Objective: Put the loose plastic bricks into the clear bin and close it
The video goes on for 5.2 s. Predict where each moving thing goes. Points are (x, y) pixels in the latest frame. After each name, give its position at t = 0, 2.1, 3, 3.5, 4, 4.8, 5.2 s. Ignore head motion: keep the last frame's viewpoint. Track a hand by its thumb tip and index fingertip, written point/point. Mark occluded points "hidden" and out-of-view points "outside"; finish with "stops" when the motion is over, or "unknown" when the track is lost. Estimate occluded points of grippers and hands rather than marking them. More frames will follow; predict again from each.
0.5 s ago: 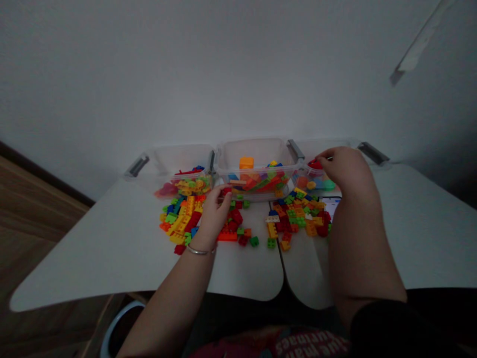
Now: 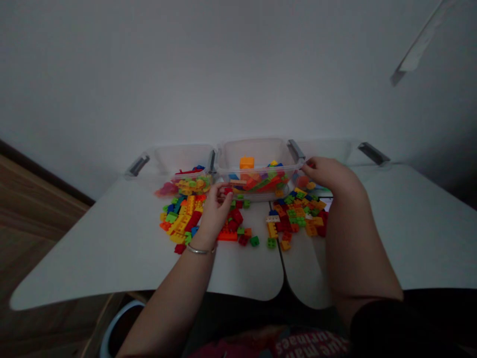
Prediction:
small red piece: (225, 190) (235, 189) hidden hidden hidden hidden hidden
left hand: (231, 193)/(229, 185) (233, 194)/(233, 183) (232, 198)/(239, 197) (229, 197)/(235, 195) (227, 198)/(232, 195) stops
right hand: (301, 168)/(304, 172) (244, 193)/(236, 190) (274, 164)/(275, 174) (276, 161)/(269, 162) (247, 196)/(244, 199) (249, 204)/(249, 204) (245, 210)/(248, 208)

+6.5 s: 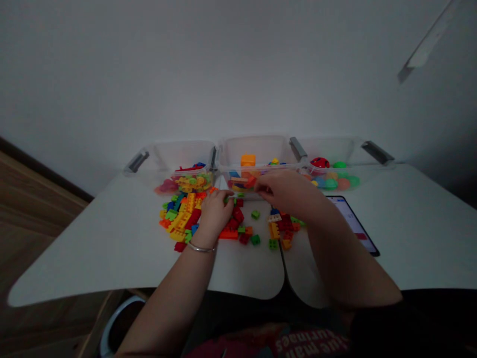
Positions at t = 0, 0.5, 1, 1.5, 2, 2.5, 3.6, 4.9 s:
small green square brick: (256, 214) (265, 193) (277, 165) hidden hidden hidden hidden hidden
long red brick: (238, 215) (238, 215) (238, 215) (238, 215) (238, 215) (238, 215) (246, 209) (277, 153)
right hand: (262, 191)/(256, 193) (253, 210)/(251, 211) (265, 167)/(261, 170) (280, 160)/(276, 166) (271, 164)/(266, 160) (253, 193)/(249, 194) (250, 207)/(248, 208) (280, 158)/(276, 147)

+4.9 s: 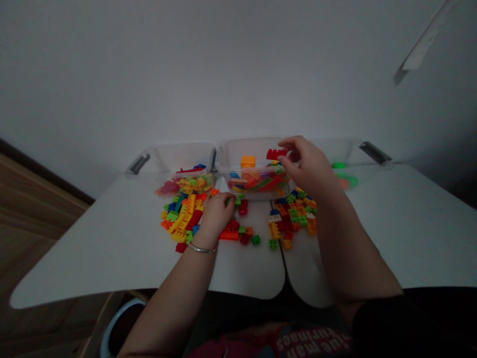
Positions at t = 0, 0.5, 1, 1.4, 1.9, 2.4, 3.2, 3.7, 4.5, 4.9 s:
long red brick: (277, 154) (259, 165) stops
small red brick: (243, 211) (243, 211) (243, 211) (243, 211) (247, 213) (247, 211) (292, 158) hidden hidden hidden
right hand: (280, 160)/(276, 149) (270, 165)/(272, 169) (267, 166)/(266, 159) (249, 199)/(247, 202) (252, 209)/(251, 213) (250, 214)/(249, 211) (285, 160)/(282, 160) (281, 164)/(283, 168) (244, 200)/(240, 200) (248, 202)/(245, 202)

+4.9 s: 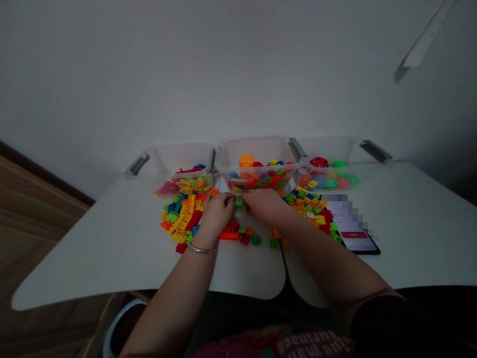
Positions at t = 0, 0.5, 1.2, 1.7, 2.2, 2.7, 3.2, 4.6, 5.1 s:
small red brick: hidden (247, 212) (287, 162) hidden hidden hidden hidden hidden hidden
lime green brick: (239, 202) (239, 202) (239, 202) (239, 202) (239, 202) (239, 202) (239, 206) (288, 161) (284, 162)
left hand: (232, 200)/(237, 198) (232, 200)/(237, 199) (232, 200)/(237, 199) (232, 200)/(237, 199) (232, 199)/(237, 199) (231, 199)/(235, 195) (231, 199)/(236, 198) (233, 200)/(238, 197) (244, 203)/(247, 197)
right hand: (248, 202)/(245, 202) (249, 214)/(247, 211) (288, 158)/(285, 158) (281, 160)/(288, 167) (272, 163)/(269, 162) (244, 202)/(241, 204) (245, 204)/(244, 205) (285, 164)/(286, 159) (280, 164)/(285, 160)

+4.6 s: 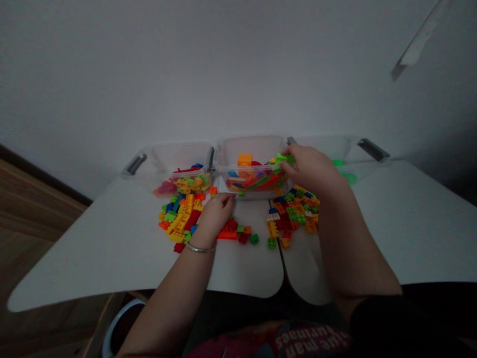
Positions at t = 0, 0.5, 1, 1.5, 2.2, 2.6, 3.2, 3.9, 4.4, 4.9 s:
lime green brick: (285, 159) (282, 161) (277, 162) (261, 159) hidden hidden hidden hidden hidden hidden
small lime green brick: (241, 195) hidden hidden hidden hidden (193, 172) hidden hidden hidden hidden
left hand: (231, 199)/(237, 196) (242, 202)/(246, 196) (245, 203)/(247, 195) (243, 204)/(246, 200) (234, 195)/(239, 193) (196, 175)/(188, 164) (199, 168)/(204, 166) (216, 178)/(213, 160) (238, 209)/(243, 206) (238, 216)/(241, 212)
right hand: (283, 163)/(284, 158) (278, 163)/(283, 159) (281, 162)/(281, 157) (273, 163)/(270, 160) (271, 167)/(267, 167) stops

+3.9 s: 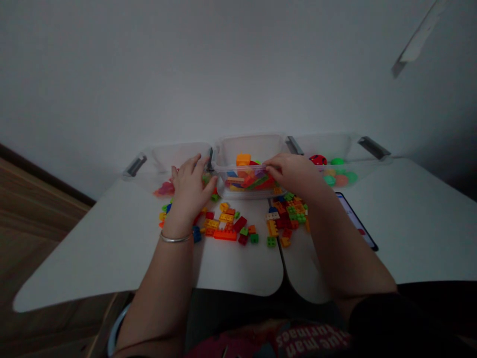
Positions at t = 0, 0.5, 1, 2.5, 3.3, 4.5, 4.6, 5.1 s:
small yellow piece: hidden hidden hidden hidden hidden (235, 186) (234, 187) (236, 198)
left hand: (215, 179)/(212, 161) (238, 209)/(242, 206) (237, 216)/(241, 212) (196, 169)/(198, 172) (208, 205)/(209, 205) (238, 191)/(232, 187) (239, 191)/(231, 187) (237, 201)/(230, 188)
right hand: (268, 167)/(264, 166) (268, 167)/(264, 166) (268, 167)/(263, 167) (269, 167)/(265, 168) (268, 167)/(265, 168) (270, 167)/(262, 163) (264, 168)/(256, 166) (234, 202)/(223, 201)

